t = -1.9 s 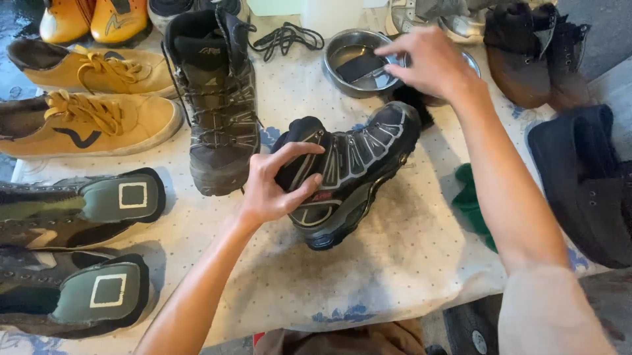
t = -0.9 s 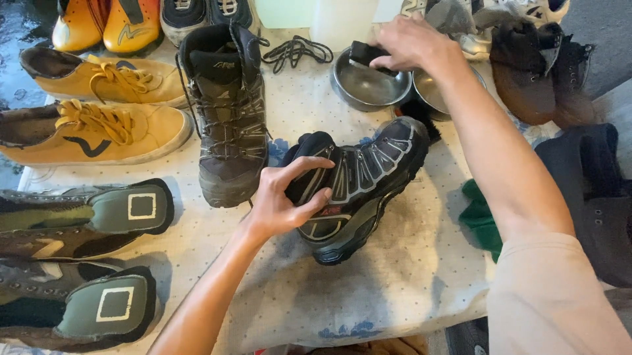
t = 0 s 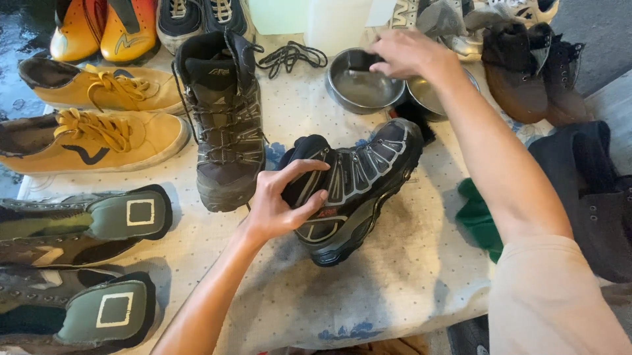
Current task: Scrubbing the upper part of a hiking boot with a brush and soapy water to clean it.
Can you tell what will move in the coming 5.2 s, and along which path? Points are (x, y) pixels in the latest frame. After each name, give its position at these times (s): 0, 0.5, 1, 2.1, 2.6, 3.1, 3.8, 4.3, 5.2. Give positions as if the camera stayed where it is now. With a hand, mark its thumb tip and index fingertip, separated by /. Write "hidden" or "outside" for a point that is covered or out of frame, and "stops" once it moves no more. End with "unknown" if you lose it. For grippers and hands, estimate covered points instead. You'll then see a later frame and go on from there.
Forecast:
black scrubbing brush: (364, 61) (377, 32) (380, 48) (363, 68) stops
right hand: (372, 74)/(374, 63) (377, 50)/(370, 7) (379, 66)/(383, 25) (376, 76)/(360, 51) (375, 81)/(358, 53) (381, 82)/(358, 53) (374, 84)/(358, 54) stops

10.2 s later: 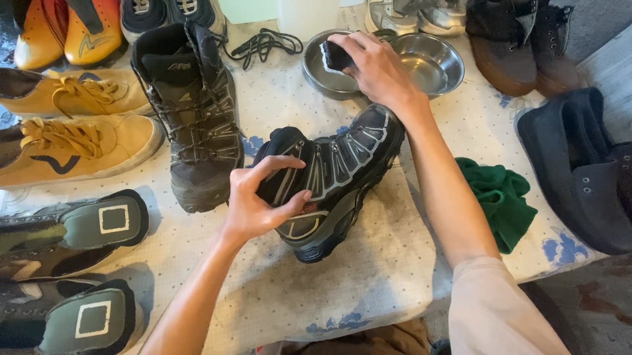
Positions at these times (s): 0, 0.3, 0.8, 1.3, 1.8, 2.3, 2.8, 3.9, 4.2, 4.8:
black scrubbing brush: (336, 56) (336, 55) (337, 55) (336, 55) (336, 55) (341, 40) (339, 52) (331, 32) (327, 29) (327, 28)
right hand: (349, 68)/(330, 39) (348, 68)/(331, 38) (349, 68)/(331, 38) (347, 66)/(331, 38) (348, 68)/(331, 37) (353, 55)/(336, 23) (350, 62)/(333, 34) (338, 43)/(326, 12) (337, 39)/(324, 9) (339, 36)/(324, 10)

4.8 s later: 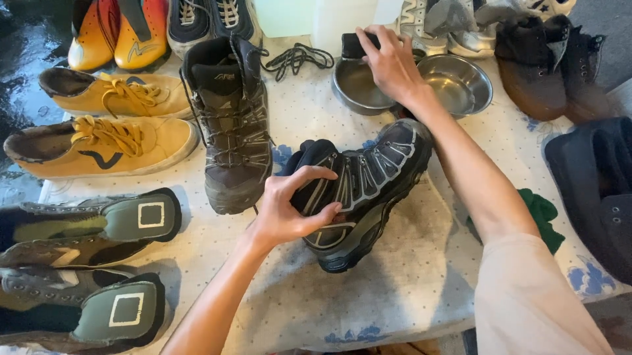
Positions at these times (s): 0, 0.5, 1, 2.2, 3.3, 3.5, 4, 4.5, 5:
black scrubbing brush: (359, 45) (360, 45) (359, 49) (451, 80) (457, 66) (467, 55) (472, 49) stops
right hand: (370, 53)/(358, 29) (368, 52)/(357, 28) (369, 59)/(359, 33) (451, 88)/(457, 65) (456, 78)/(463, 50) (460, 68)/(478, 42) (464, 62)/(488, 28) (463, 62)/(483, 32) (463, 62)/(481, 32)

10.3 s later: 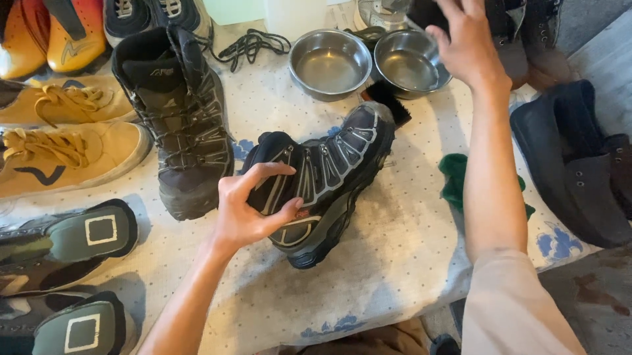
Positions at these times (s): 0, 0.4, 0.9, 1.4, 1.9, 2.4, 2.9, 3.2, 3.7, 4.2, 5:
black scrubbing brush: (428, 14) (429, 26) (429, 18) (435, 14) (434, 16) (430, 23) (424, 22) (426, 23) (433, 9) (425, 35) (426, 26)
right hand: (428, 28)/outside (433, 40)/(428, 8) (435, 35)/outside (443, 24)/outside (441, 29)/outside (439, 36)/(434, 3) (424, 51)/(426, 17) (432, 40)/(427, 17) (435, 27)/outside (432, 39)/(434, 9) (433, 43)/(430, 12)

